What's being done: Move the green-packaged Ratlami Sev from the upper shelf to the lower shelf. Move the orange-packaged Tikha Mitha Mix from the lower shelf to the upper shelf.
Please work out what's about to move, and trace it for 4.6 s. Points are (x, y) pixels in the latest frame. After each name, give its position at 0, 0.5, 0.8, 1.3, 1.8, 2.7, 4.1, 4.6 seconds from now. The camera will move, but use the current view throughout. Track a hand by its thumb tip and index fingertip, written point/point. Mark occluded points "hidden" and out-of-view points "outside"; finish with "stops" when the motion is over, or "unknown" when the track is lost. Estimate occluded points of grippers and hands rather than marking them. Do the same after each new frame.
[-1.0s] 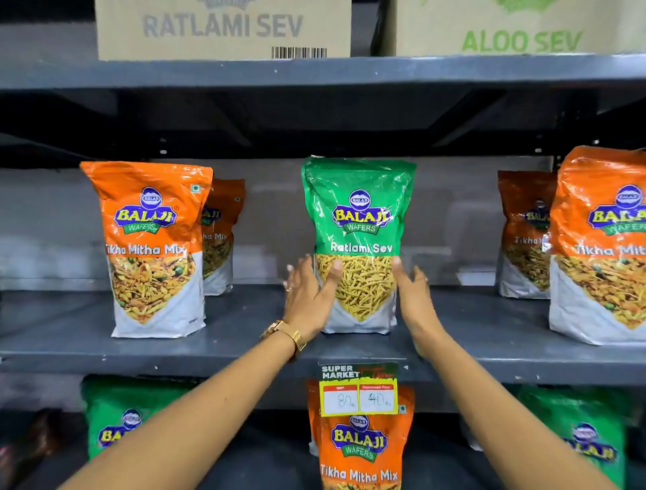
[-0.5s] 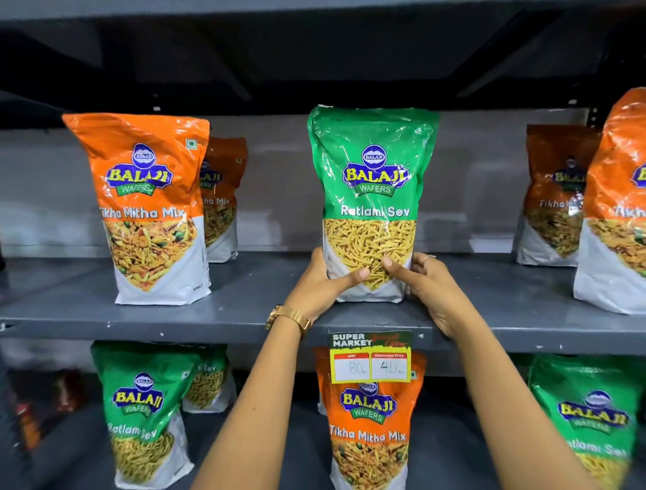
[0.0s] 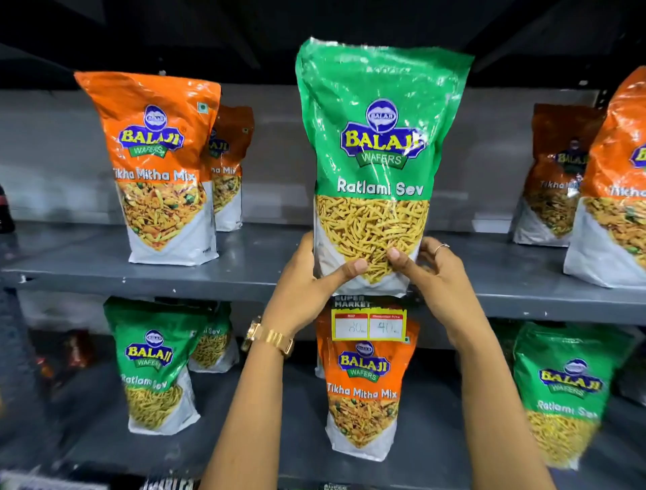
green Ratlami Sev bag: (378, 170) (299, 245) (249, 289) (261, 386) (266, 359) (273, 365) stops
orange Tikha Mitha Mix bag: (364, 382) (364, 382) (364, 382) (364, 382) (364, 382) (372, 380) (482, 117) (382, 173)
left hand: (369, 261)/(340, 222) (311, 365)/(286, 310) (265, 407)/(243, 350) (255, 466)/(243, 418) (268, 420)/(250, 391) (360, 433)/(349, 408) (436, 230)/(424, 207) (357, 234)/(351, 221)
right hand: (391, 255)/(391, 242) (340, 356)/(358, 305) (284, 395)/(308, 355) (265, 456)/(288, 425) (276, 416)/(296, 396) (373, 430)/(392, 410) (505, 224)/(548, 158) (399, 228)/(407, 205)

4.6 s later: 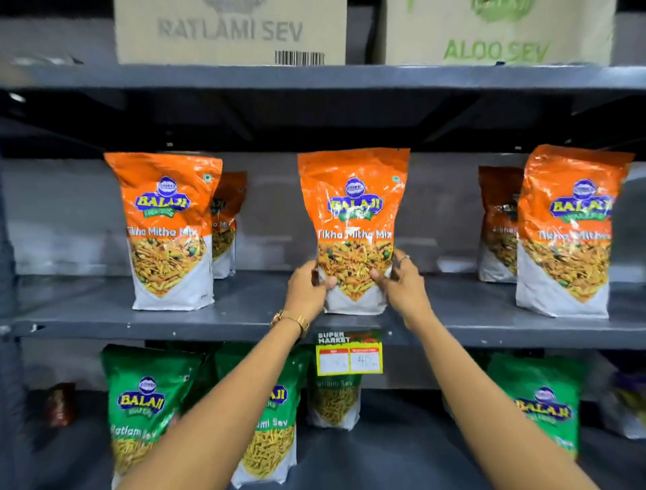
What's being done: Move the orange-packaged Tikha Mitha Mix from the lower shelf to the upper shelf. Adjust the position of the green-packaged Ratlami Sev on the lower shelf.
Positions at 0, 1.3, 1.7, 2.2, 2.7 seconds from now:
green Ratlami Sev bag: (266, 412) (266, 412) (263, 401) (328, 413) (344, 412)
orange Tikha Mitha Mix bag: (354, 228) (343, 280) stops
left hand: (336, 280)/(331, 269) (261, 396)/(256, 380) (260, 444)/(239, 432) (310, 471)/(295, 459) (325, 466)/(312, 454)
right hand: (371, 274)/(377, 253) (316, 401)/(311, 403) (278, 449)/(302, 425) (337, 460)/(348, 442) (351, 453)/(365, 438)

